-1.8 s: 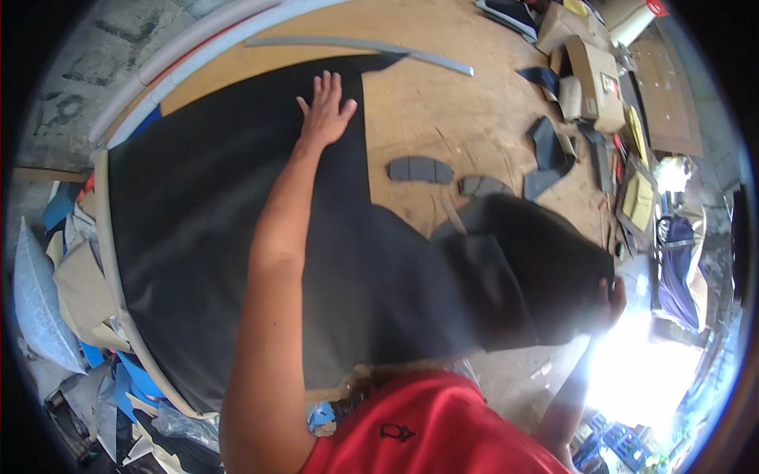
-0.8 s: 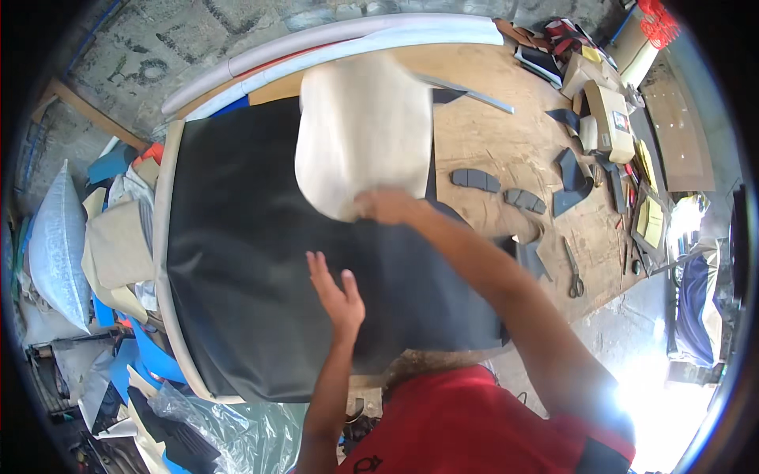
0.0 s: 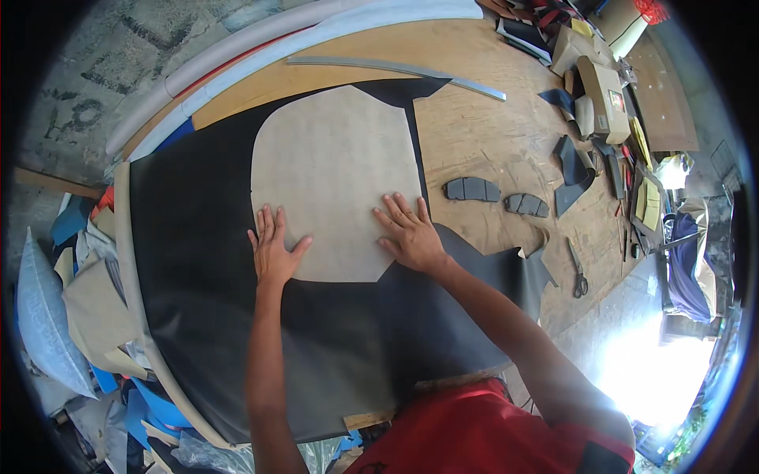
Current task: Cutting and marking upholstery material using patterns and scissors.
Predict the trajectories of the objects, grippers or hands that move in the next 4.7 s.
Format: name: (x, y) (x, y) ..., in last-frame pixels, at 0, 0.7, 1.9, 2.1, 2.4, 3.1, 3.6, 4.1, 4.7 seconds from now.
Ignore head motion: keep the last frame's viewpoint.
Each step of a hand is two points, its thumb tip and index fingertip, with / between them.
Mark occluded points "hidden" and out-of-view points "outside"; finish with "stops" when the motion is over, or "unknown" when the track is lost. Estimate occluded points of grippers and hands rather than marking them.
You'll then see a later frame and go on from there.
curved black vinyl strip with beige backing: (585, 115) (585, 115) (585, 115) (585, 115) (585, 115) (585, 115) (578, 109) (593, 154) (546, 299)
twisted black and beige vinyl scrap: (573, 175) (573, 175) (573, 175) (573, 175) (573, 175) (550, 139) (521, 92) stops
black-handled scissors: (578, 271) (578, 271) (599, 244) (607, 246) stops
large black vinyl sheet: (308, 306) (342, 320) (416, 321) (409, 327) (406, 309) (387, 316) stops
right hand: (386, 241)/(379, 209) (536, 277)/(544, 261) (593, 243)/(596, 235) (567, 235)/(569, 232) (556, 219)/(558, 217) (577, 113)/(573, 108) (585, 111)/(594, 112) (602, 177)/(600, 154) (593, 301)/(588, 295)

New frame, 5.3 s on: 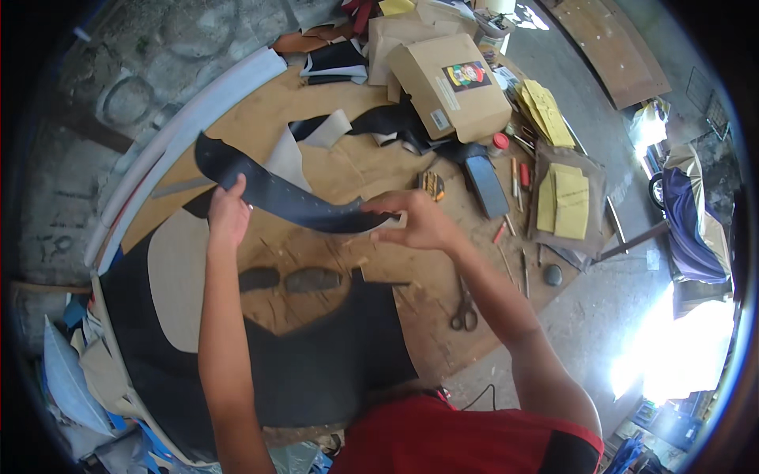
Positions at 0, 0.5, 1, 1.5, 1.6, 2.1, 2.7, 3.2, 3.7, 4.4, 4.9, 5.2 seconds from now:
long black and beige pattern strip: (389, 122) (383, 125) (347, 104) (349, 272) (350, 276) (360, 282) (267, 380) (299, 385) (308, 385) (296, 369) (297, 368) (296, 375)
curved black vinyl strip with beige backing: (291, 204) (318, 208) stops
left hand: (234, 178)/(245, 173) (292, 291)/(279, 280) (280, 330)/(280, 316) (313, 363)/(329, 361) (321, 367)/(327, 368) (351, 378)/(351, 373) (405, 387)/(401, 395) (234, 399)/(221, 389) (227, 398)/(226, 391) (226, 394)/(223, 395) (216, 394)/(211, 393) (278, 391)/(265, 375)
right hand: (384, 229)/(373, 216) (407, 111)/(405, 110) (349, 56)/(313, 48) (385, 309)/(374, 298) (393, 217)/(395, 212) (383, 151)/(387, 151) (170, 346)/(160, 336) (381, 351)/(374, 348) (400, 353)/(396, 348) (408, 333)/(405, 328) (406, 340)/(401, 334) (392, 359)/(386, 357)

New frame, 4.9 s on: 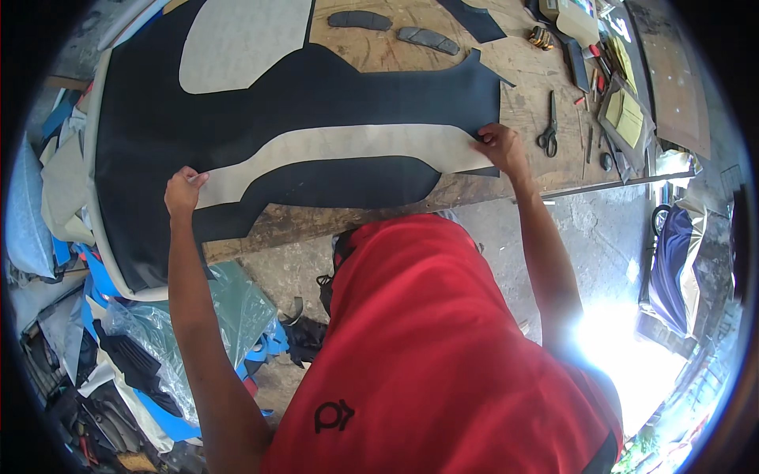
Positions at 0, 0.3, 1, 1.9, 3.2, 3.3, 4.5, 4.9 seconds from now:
long black and beige pattern strip: (344, 141) (343, 145) (342, 27) (327, 138) (351, 124) (342, 122) (347, 116) (343, 112)
left hand: (201, 182)/(193, 180) (319, 149)/(320, 114) unknown
right hand: (481, 144)/(478, 136) (473, 150)/(468, 144) (465, 135)/(448, 123) (469, 129)/(472, 121) (445, 132)/(454, 105) (444, 129)/(454, 102) (452, 143)/(462, 113) (467, 167)/(486, 139)

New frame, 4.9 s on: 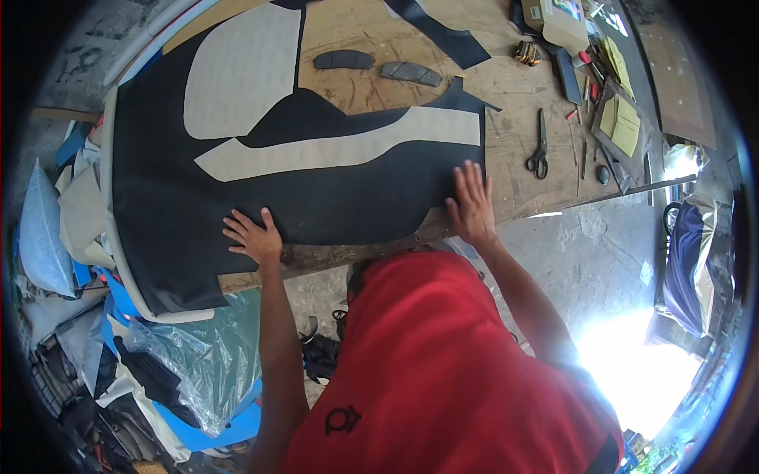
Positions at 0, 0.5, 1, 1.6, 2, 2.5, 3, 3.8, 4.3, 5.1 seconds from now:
long black and beige pattern strip: (338, 152) (338, 152) (347, 154) (353, 158) (351, 163) (343, 161) stops
grooved gray brake pad: (410, 73) (410, 73) (410, 73) (410, 73) (410, 73) (405, 74) (439, 125) (448, 128) stops
dark gray brake pad: (344, 59) (344, 59) (344, 59) (344, 59) (344, 59) (344, 59) (344, 59) (343, 59) (345, 56) (224, 157)
left hand: (261, 207)/(231, 211) (268, 201)/(234, 207) (304, 161)/(254, 166) (306, 165)/(254, 169) (309, 168)/(264, 165) (420, 173)/(406, 143) unknown
right hand: (458, 197)/(476, 168) (449, 196)/(456, 165) (444, 174)/(444, 142) (445, 175)/(449, 143) (447, 162)/(448, 136) (416, 88)/(403, 73) (450, 139)/(438, 120) (370, 75)/(359, 61) (363, 66)/(352, 53) (242, 168)/(230, 155)

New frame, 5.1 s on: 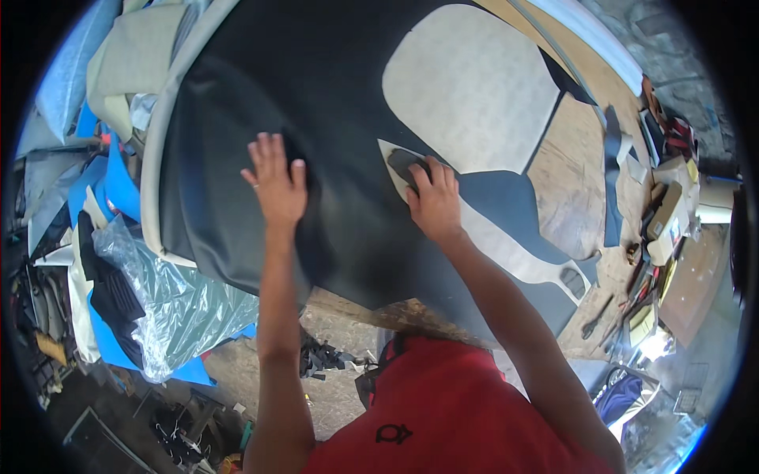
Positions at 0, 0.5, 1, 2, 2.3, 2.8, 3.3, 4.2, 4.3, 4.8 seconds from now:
black-handled scissors: (595, 319) (595, 319) (595, 319) (596, 316) (594, 314) (595, 312) (596, 299) (591, 290) stops
left hand: (302, 165)/(282, 138) (229, 203)/(207, 184) (310, 205)/(289, 175) (513, 295)/(523, 269) (552, 316)/(563, 299) (553, 284)/(568, 267) (554, 286)/(569, 272) (557, 283)/(567, 267) stops
right hand: (415, 190)/(415, 167) (412, 195)/(414, 169) (445, 239)/(451, 216) (580, 327)/(585, 324) (582, 327)/(586, 318) (596, 327)/(590, 308) (598, 312)/(591, 295) (593, 306)/(586, 287) stops

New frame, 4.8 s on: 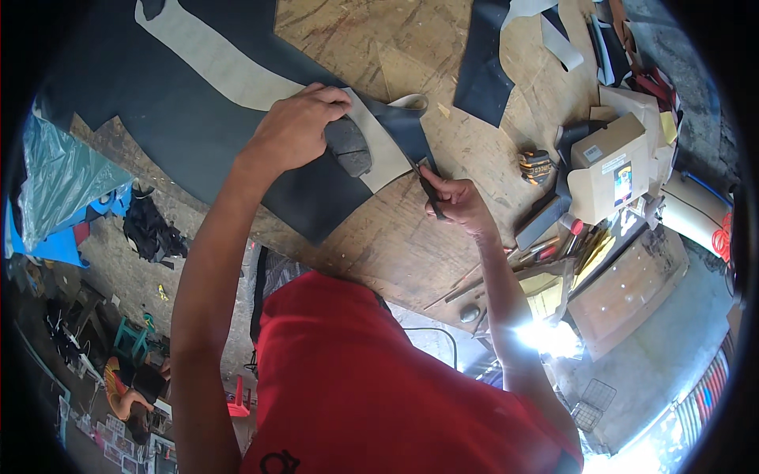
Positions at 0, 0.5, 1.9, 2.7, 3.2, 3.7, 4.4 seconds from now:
black-handled scissors: (421, 178) (429, 197) (411, 164) (400, 146) (395, 137) (449, 190) (433, 371)
small black vinyl offcut with thin tail: hidden (413, 133) (407, 115) (407, 115) (407, 115) (417, 119) (402, 263)
left hand: (320, 123)/(346, 110) (414, 111)/(413, 105) (315, 113)/(342, 103) (315, 114)/(339, 102) (312, 117)/(336, 102) (314, 130)/(355, 119) (338, 125)/(385, 114)
right hand: (429, 212)/(420, 173) (444, 234)/(434, 197) (422, 206)/(415, 169) (414, 192)/(406, 153) (411, 183)/(400, 141) (434, 219)/(436, 183) (368, 307)/(373, 293)

